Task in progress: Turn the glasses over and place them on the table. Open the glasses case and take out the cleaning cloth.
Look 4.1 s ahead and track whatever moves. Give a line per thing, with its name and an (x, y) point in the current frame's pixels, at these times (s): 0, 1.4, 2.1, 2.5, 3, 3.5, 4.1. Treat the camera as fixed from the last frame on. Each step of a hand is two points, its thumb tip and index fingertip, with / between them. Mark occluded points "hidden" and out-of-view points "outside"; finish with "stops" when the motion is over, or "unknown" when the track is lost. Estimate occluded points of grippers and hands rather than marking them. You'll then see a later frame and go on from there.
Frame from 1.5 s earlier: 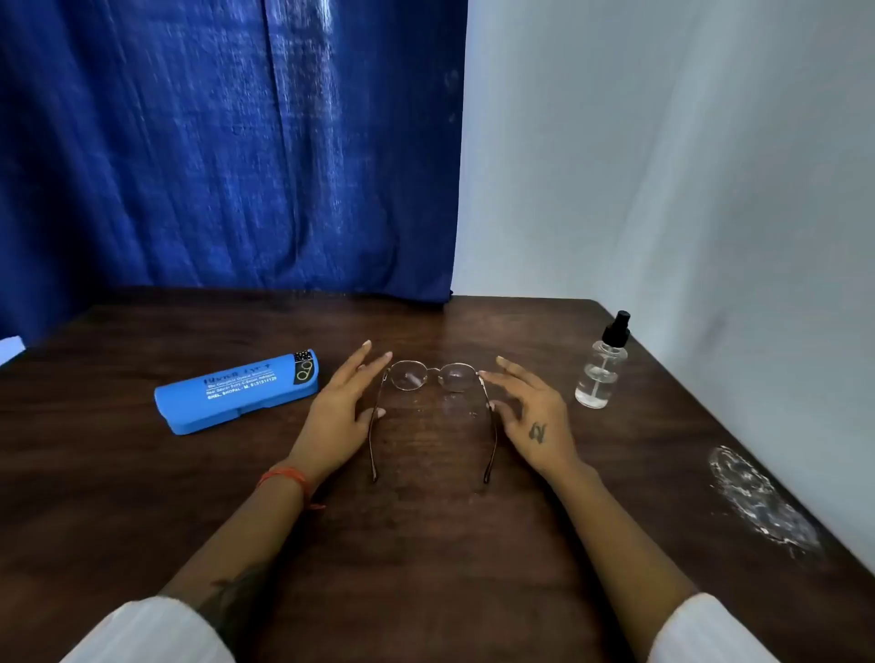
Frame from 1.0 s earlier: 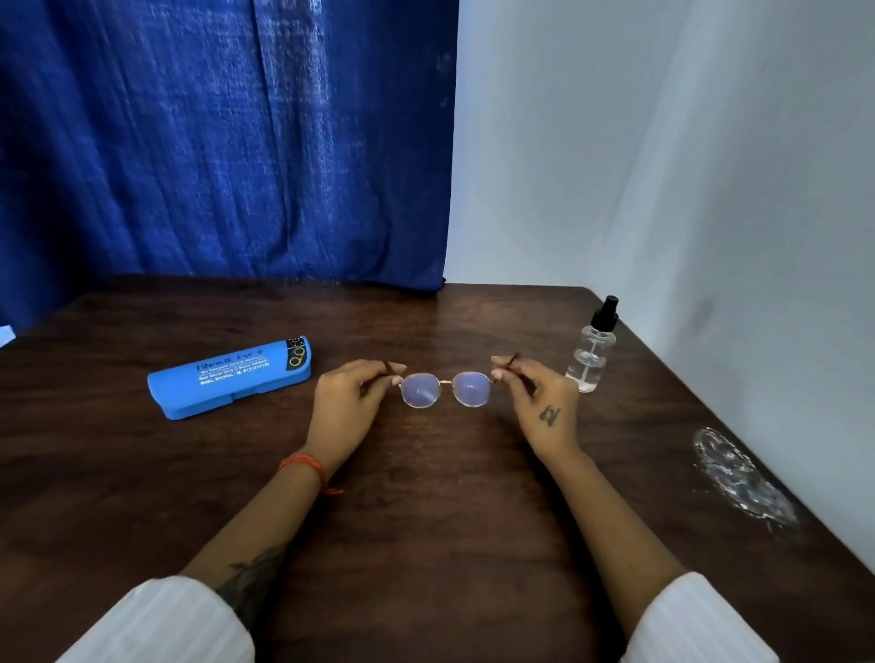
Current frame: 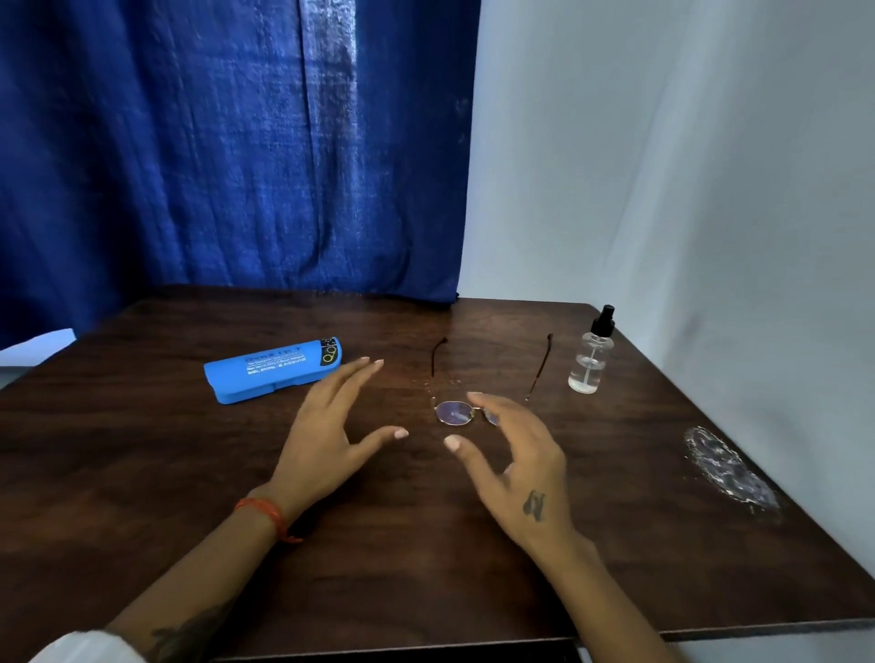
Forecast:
blue plastic glasses case: (273, 370) (300, 408) (302, 409) (302, 400) (301, 397) (303, 397) (311, 404)
pale yellow cleaning cloth: hidden hidden (285, 412) (285, 412) (285, 412) (292, 407) (360, 436)
left hand: (406, 429)/(382, 358) (282, 433)/(267, 378) (284, 447)/(265, 376) (281, 442)/(248, 348) (282, 441)/(250, 348) (284, 441)/(253, 351) (294, 419)/(275, 349)
right hand: (450, 434)/(470, 395) (298, 427)/(304, 381) (320, 399)/(312, 373) (300, 370)/(299, 350) (340, 395)/(313, 388) (337, 386)/(320, 389) (378, 410)/(374, 404)

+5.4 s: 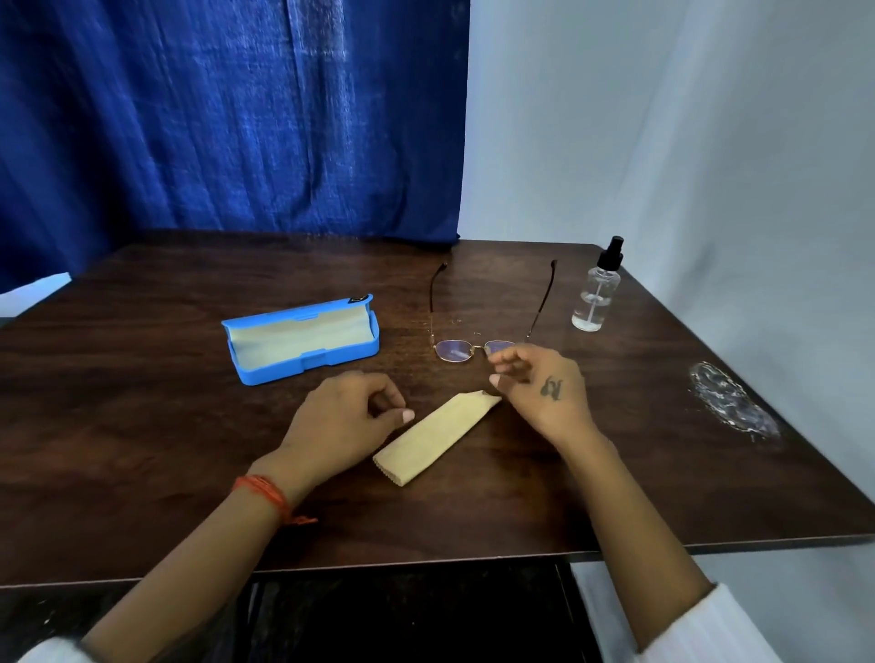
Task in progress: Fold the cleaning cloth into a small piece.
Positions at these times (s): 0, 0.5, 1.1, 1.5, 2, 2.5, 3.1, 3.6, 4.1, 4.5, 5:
pale yellow cleaning cloth: (436, 436) (452, 437) (452, 436) (452, 445) (451, 458) (451, 431) (461, 426) (421, 401) (421, 414) stops
left hand: (415, 413)/(407, 410) (438, 408)/(432, 360) (440, 393)/(438, 379) (441, 420)/(436, 376) (429, 404)/(444, 411) (431, 408)/(440, 385) (440, 405)/(438, 380) (405, 393)/(412, 381) (420, 421)/(420, 399) (433, 422)/(438, 377) (623, 401)/(609, 327)
right hand: (491, 374)/(486, 359) (455, 390)/(447, 373) (463, 397)/(455, 371) (446, 392)/(446, 391) (446, 405)/(454, 407) (445, 408)/(444, 400) (457, 407)/(456, 381) (424, 406)/(426, 384) (437, 417)/(427, 392) (438, 437)/(437, 376) (624, 307)/(654, 262)

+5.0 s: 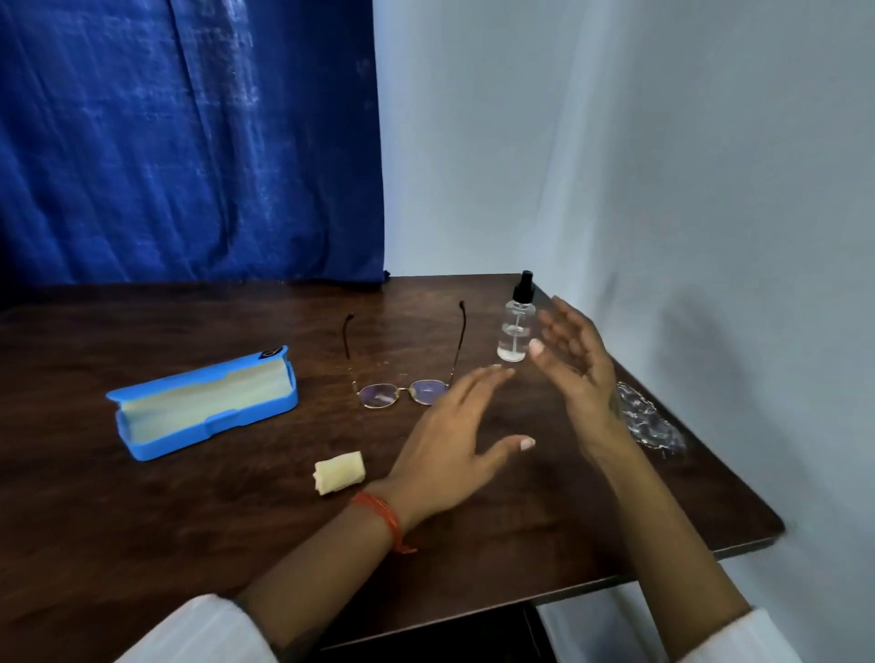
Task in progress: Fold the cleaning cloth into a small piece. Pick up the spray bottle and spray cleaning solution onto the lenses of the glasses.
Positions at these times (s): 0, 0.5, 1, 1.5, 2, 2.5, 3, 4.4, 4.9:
thin metal-framed eyeglasses: (403, 391) (403, 391) (403, 391) (399, 391) (393, 384) (397, 358) (398, 357) (385, 352) (385, 358)
clear spray bottle with black nozzle: (517, 320) (517, 318) (532, 372) (456, 428) (432, 398) (425, 387) (416, 393) (464, 367) (507, 360)
left hand: (532, 438)/(516, 365) (508, 449)/(498, 387) (466, 428)/(458, 372) (357, 399)/(361, 366) (355, 380)/(357, 374) (353, 363)/(352, 361) (353, 363)/(351, 362) (341, 354)/(339, 355) (341, 359)/(339, 358)
right hand: (524, 346)/(551, 299) (495, 330)/(521, 310) (512, 358)/(517, 346) (445, 412)/(434, 399) (422, 383)/(424, 345) (403, 385)/(432, 304) (411, 401)/(402, 329) (443, 362)/(485, 310) (490, 360)/(537, 306)

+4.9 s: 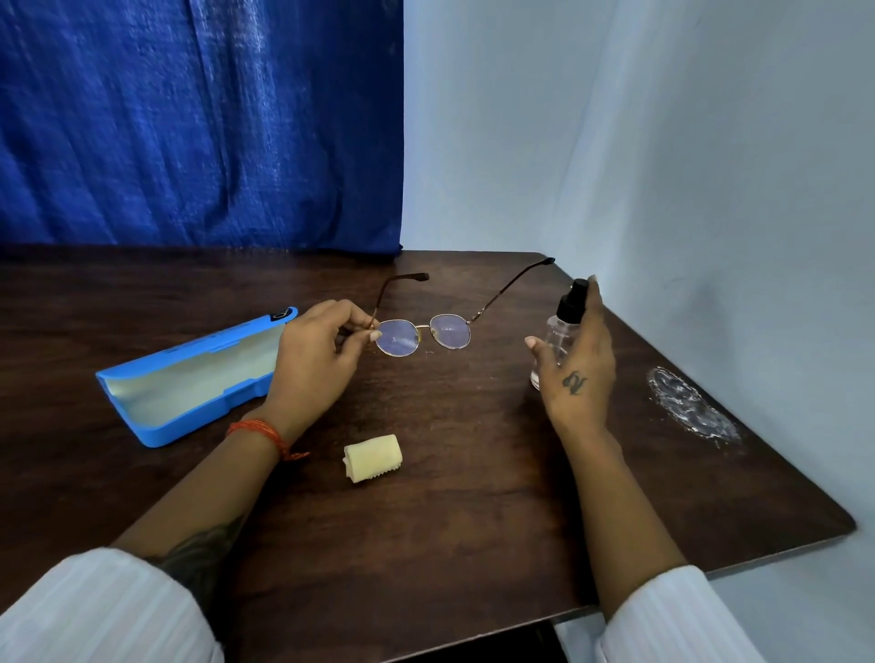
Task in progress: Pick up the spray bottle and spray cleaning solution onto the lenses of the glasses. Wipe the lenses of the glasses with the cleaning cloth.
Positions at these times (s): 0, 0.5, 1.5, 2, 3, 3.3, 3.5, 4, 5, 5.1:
pale yellow cleaning cloth: (372, 458) (372, 458) (406, 323) (397, 333) (384, 337) (401, 322) (396, 330) (388, 328) (399, 339) (410, 335)
left hand: (370, 330)/(369, 329) (369, 327)/(369, 325) (383, 326)/(378, 323) (376, 324)/(372, 323) (363, 313)/(362, 311) (374, 318)/(371, 315) (370, 318)/(369, 316) (362, 314)/(365, 312) (360, 311)/(360, 309) (355, 307)/(353, 306)
right hand: (534, 337)/(591, 278) (483, 334)/(503, 315) (401, 325)/(400, 307) (396, 355)/(398, 326) (397, 350)/(383, 325) (411, 337)/(404, 315) (396, 337)/(393, 323) (376, 351)/(385, 316) (396, 348)/(396, 325) (417, 337)/(409, 319)

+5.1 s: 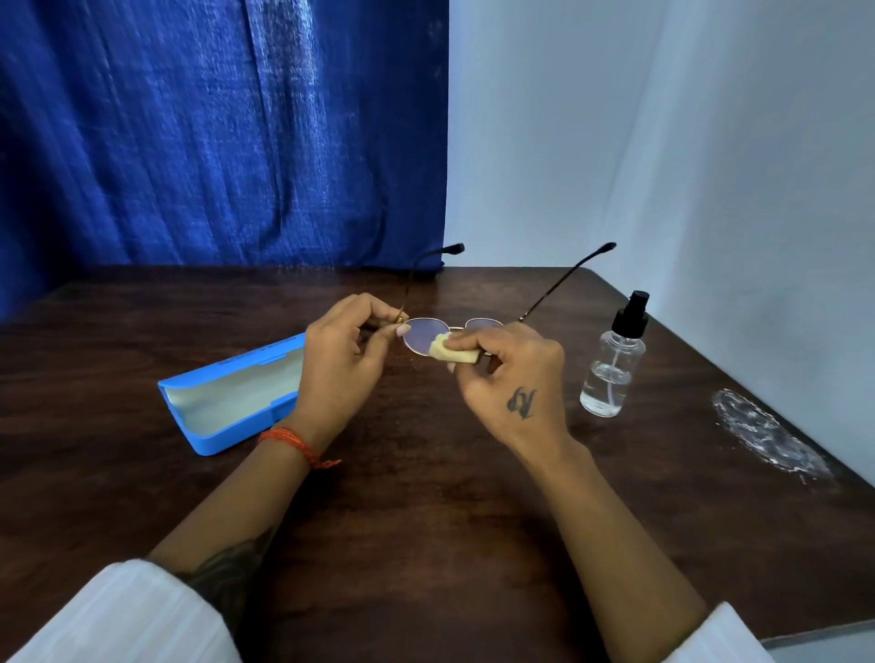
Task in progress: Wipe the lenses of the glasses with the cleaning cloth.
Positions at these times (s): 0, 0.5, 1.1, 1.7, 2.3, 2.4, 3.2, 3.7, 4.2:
thin metal-framed eyeglasses: (457, 331) (448, 321) (445, 338) (425, 339) (414, 337) (412, 337) (412, 336) (411, 336) (406, 331)
pale yellow cleaning cloth: (453, 350) (524, 320) (527, 324) (460, 336) (449, 338) (441, 345) (457, 339) (455, 351) (450, 353)
left hand: (397, 322)/(395, 321) (388, 310)/(387, 301) (446, 341)/(450, 325) (428, 331)/(432, 325) (420, 326)/(421, 321) (419, 328)/(420, 323) (419, 325)/(423, 324) (417, 325)/(423, 322) (412, 323)/(418, 319)
right hand: (459, 353)/(451, 334) (515, 311)/(513, 299) (516, 312)/(505, 310) (462, 343)/(460, 318) (451, 352)/(448, 333) (447, 357)/(442, 343) (463, 354)/(457, 336) (458, 356)/(451, 345) (460, 362)/(448, 351)

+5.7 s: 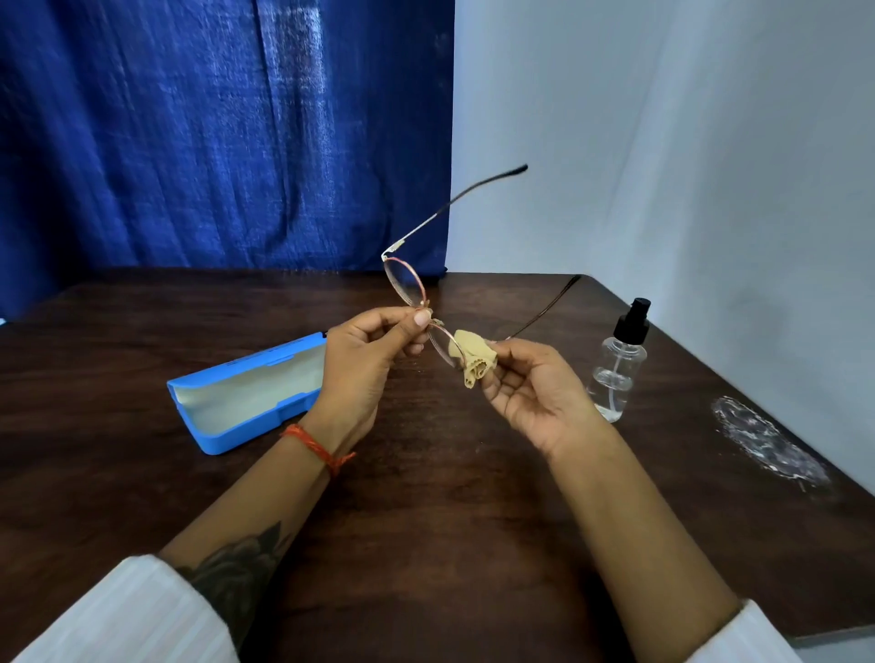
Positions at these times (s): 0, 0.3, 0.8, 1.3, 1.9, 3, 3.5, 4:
pale yellow cleaning cloth: (472, 357) (466, 382) (436, 337) (447, 347) (470, 356) (460, 376) (445, 343) (462, 363)
left hand: (428, 314)/(430, 311) (421, 312)/(422, 313) (429, 319)/(429, 322) (428, 322)/(428, 329) (431, 319)/(430, 328) (437, 327)/(436, 338) (436, 326)/(438, 333) (428, 319)/(429, 332)
right hand: (483, 352)/(481, 349) (482, 380)/(479, 378) (462, 346)/(446, 330) (457, 356)/(463, 356) (461, 361)/(464, 341) (457, 384)/(449, 379) (460, 362)/(444, 340) (481, 380)/(456, 371)

